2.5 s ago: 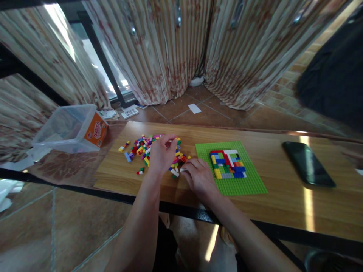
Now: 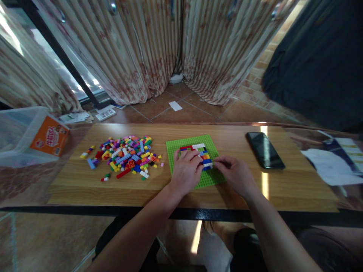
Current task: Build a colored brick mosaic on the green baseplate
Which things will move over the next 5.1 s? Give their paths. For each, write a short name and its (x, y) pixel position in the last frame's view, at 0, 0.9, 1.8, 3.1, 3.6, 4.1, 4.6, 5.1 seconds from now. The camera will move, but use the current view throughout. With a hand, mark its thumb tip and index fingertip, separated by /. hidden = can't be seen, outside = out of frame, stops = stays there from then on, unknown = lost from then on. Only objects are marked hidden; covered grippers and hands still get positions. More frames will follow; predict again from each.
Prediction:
long white brick: (144, 175) (144, 175) (144, 175) (142, 176) (167, 159) (185, 157) (188, 161) (189, 160)
left hand: (203, 165)/(204, 164) (207, 174)/(208, 164) (167, 143)/(168, 136) (133, 137)/(134, 135) (168, 155)/(172, 158) (181, 159)/(187, 158) (178, 159)/(182, 158) (183, 162)/(183, 155)
right hand: (216, 163)/(212, 163) (209, 161)/(209, 163) (219, 150)/(216, 157) (147, 177)/(142, 177) (172, 162)/(166, 156) (190, 159)/(186, 158) (193, 161)/(189, 160) (195, 159)/(193, 157)

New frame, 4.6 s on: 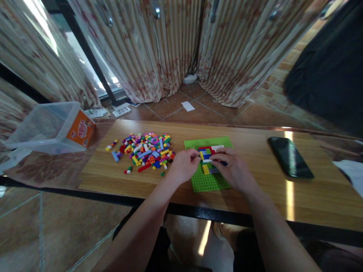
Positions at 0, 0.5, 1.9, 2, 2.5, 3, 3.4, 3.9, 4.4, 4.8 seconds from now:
square orange brick: hidden hidden hidden hidden hidden hidden hidden hidden (173, 151) (203, 155)
left hand: (198, 158)/(201, 158) (202, 162)/(202, 154) (206, 158)/(202, 150) (206, 159)/(203, 151) (189, 145)/(189, 141) (171, 141)/(175, 139) (169, 157)/(178, 157) (167, 155)/(172, 157) (172, 154)/(175, 154) (203, 155)/(205, 160)
right hand: (213, 161)/(208, 160) (214, 159)/(212, 157) (210, 154)/(213, 157) (210, 154)/(213, 157) (208, 157)/(209, 160) (205, 157)/(205, 160) (207, 157)/(207, 160) (221, 152)/(219, 156) (227, 151)/(225, 155) (214, 162)/(211, 155)

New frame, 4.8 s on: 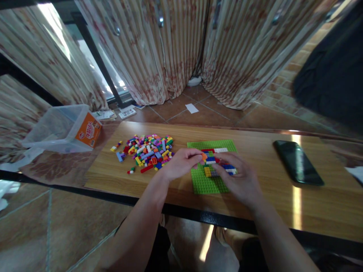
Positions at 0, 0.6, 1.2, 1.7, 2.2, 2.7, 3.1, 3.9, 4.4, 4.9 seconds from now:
square orange brick: (204, 157) (212, 164) (185, 173) hidden hidden hidden hidden hidden hidden (184, 173)
small pink brick: hidden hidden hidden (207, 163) (222, 162) (219, 165) (220, 167) (221, 167) hidden hidden
left hand: (204, 157)/(206, 162) (200, 151)/(200, 158) (183, 165)/(187, 166) (204, 164)/(205, 166) (216, 161)/(213, 168) (214, 171)/(214, 179) (219, 175)/(221, 179) (221, 174)/(220, 182) (222, 176)/(220, 183) (176, 153)/(181, 154)
right hand: (215, 165)/(212, 157) (212, 169)/(210, 165) (185, 176)/(184, 174) (207, 163)/(204, 161) (224, 164)/(221, 163) (221, 166)/(219, 167) (223, 165)/(220, 165) (224, 163)/(223, 165) (224, 163)/(223, 165) (228, 160)/(226, 162)

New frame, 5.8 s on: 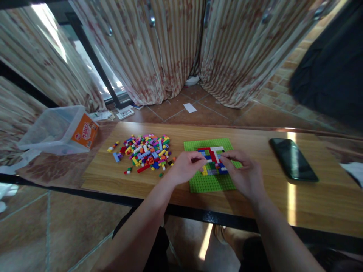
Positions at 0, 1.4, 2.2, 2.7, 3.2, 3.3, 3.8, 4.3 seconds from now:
small yellow brick: (205, 159) (213, 163) (214, 164) (214, 165) (214, 164) (214, 164) hidden hidden
left hand: (207, 162)/(207, 165) (209, 165)/(211, 171) (212, 169)/(211, 180) (213, 171)/(214, 180) (214, 171)/(212, 181) (214, 171)/(212, 182) (202, 165)/(207, 167) (165, 166)/(174, 164)
right hand: (223, 158)/(221, 159) (216, 164)/(214, 165) (215, 163)/(212, 164) (218, 163)/(216, 163) stops

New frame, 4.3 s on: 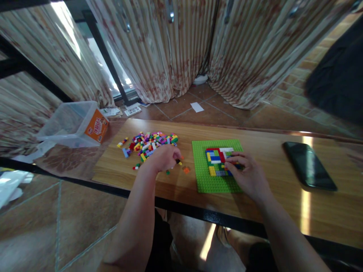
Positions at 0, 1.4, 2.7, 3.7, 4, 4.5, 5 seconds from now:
small black brick: (178, 161) (221, 164) (227, 168) stops
left hand: (173, 163)/(181, 162) (221, 167)/(222, 169) (226, 174)/(227, 177) (226, 174)/(224, 182) (224, 173)/(223, 181) (191, 154)/(192, 157) (177, 166)/(184, 166)
right hand: (226, 162)/(225, 163) (221, 169)/(218, 166) (230, 169)/(227, 166) (227, 164)/(230, 162) (227, 163)/(230, 163) (242, 155)/(239, 160) (238, 157)/(236, 162)

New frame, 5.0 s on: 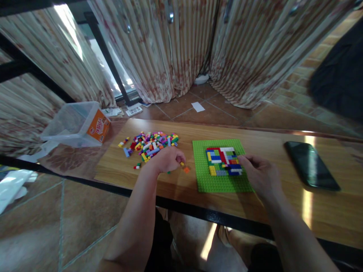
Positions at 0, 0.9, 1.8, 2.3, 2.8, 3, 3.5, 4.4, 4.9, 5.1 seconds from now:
small yellow brick: (182, 164) (224, 167) stops
left hand: (177, 166)/(184, 166) (222, 170)/(225, 171) (223, 168)/(227, 169) (223, 170)/(224, 172) stops
right hand: (239, 157)/(236, 161) (232, 161)/(229, 161) (225, 165)/(224, 168) (226, 166)/(224, 169) (232, 163)/(230, 165) (237, 161)/(235, 162) (228, 168)/(223, 167) (227, 167)/(224, 169) (231, 163)/(230, 164) (229, 164)/(229, 164)

